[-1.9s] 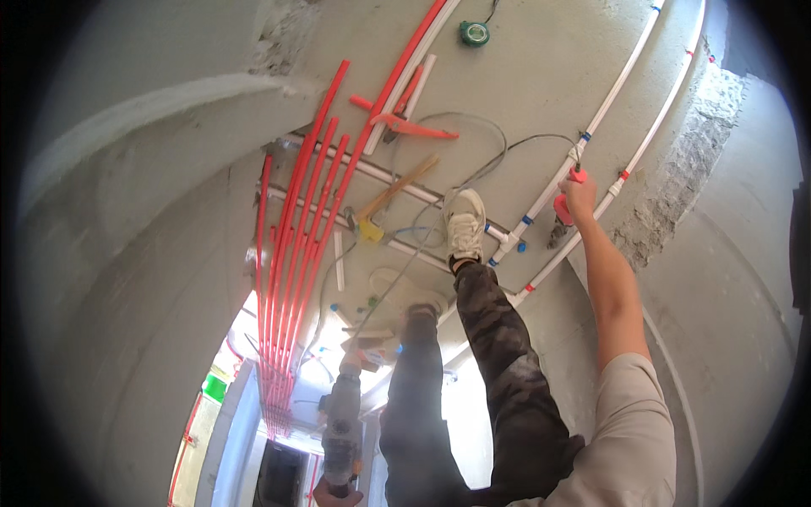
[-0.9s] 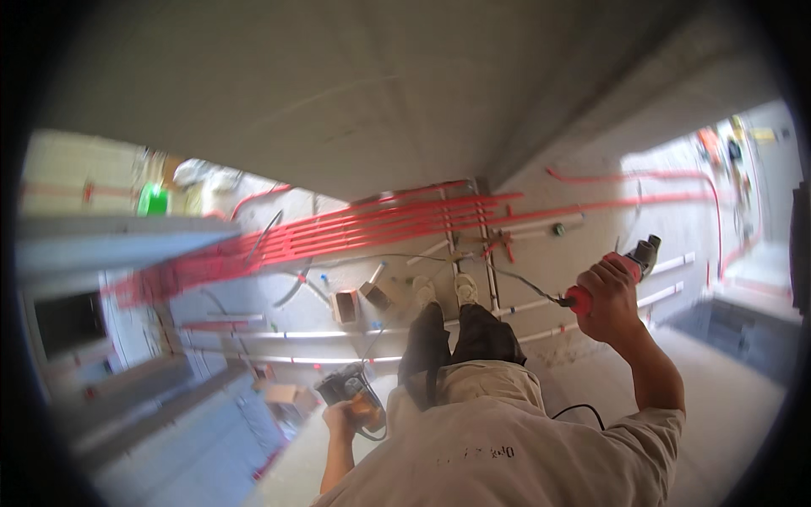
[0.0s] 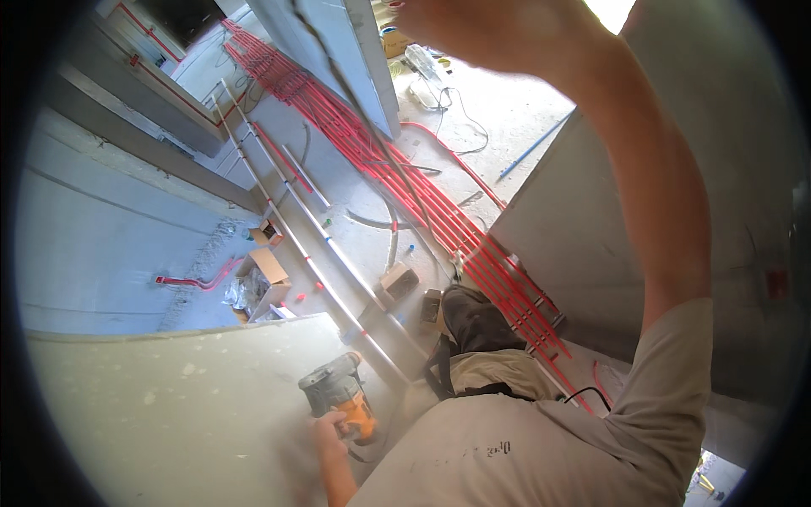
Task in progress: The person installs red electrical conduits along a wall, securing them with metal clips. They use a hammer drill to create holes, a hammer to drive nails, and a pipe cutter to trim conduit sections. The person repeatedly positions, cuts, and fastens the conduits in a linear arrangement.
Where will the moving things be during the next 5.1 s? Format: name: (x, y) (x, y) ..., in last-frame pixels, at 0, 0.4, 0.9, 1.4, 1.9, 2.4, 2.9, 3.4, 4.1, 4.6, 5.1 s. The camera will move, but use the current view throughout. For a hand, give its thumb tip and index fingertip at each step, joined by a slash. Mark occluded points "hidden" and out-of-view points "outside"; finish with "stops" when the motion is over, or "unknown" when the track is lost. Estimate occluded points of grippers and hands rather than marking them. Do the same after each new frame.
orange and grey hammer drill: (340, 395) (298, 304) (309, 172) (344, 126) (437, 56) (516, 44) (579, 71) (553, 88) (520, 114) stops
red pipe welding iron: (536, 127) (431, 14) (446, 71) (480, 48) (535, 72) (583, 127) (577, 133) (579, 143) (566, 133) (567, 137) (565, 139)
left hand: (340, 413)/(334, 411) (295, 352)/(286, 343) (285, 217)/(283, 215) (334, 153)/(337, 154) (417, 71)/(417, 73) (514, 31)/(513, 31) (572, 60)/(570, 59) (543, 84)/(542, 84) (511, 134)/(512, 132) (521, 160)/(516, 160) (536, 192)/(531, 195)
right hand: (428, 4)/outside (361, 36)/(357, 36) (410, 78)/(407, 76) (451, 58)/(447, 56) (500, 73)/(500, 73) (556, 106)/(557, 110) (554, 118)/(554, 122) (556, 138)/(557, 140) (553, 151)/(552, 150) (555, 156)/(554, 156) (555, 159)/(555, 161)

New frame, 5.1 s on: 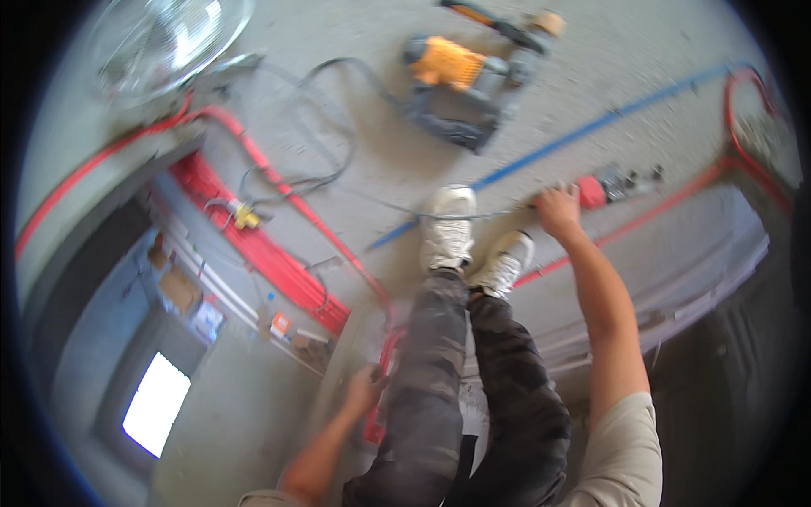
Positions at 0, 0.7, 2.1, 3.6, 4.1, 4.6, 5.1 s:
red pipe welding iron: (592, 191) (584, 183) (609, 184) stops
yellow extension socket with grey cord: (245, 217) (245, 217) (172, 326) (220, 357) outside outside (596, 503)
left hand: (385, 379)/(379, 369) (284, 227)/(275, 237) (185, 329)/(194, 328) (208, 409)/(202, 409) outside (240, 415)/(236, 413) (352, 433)/(346, 429)
right hand: (544, 207)/(543, 203) (551, 209)/(546, 188) (385, 341)/(395, 315) (179, 376)/(180, 362) outside unknown

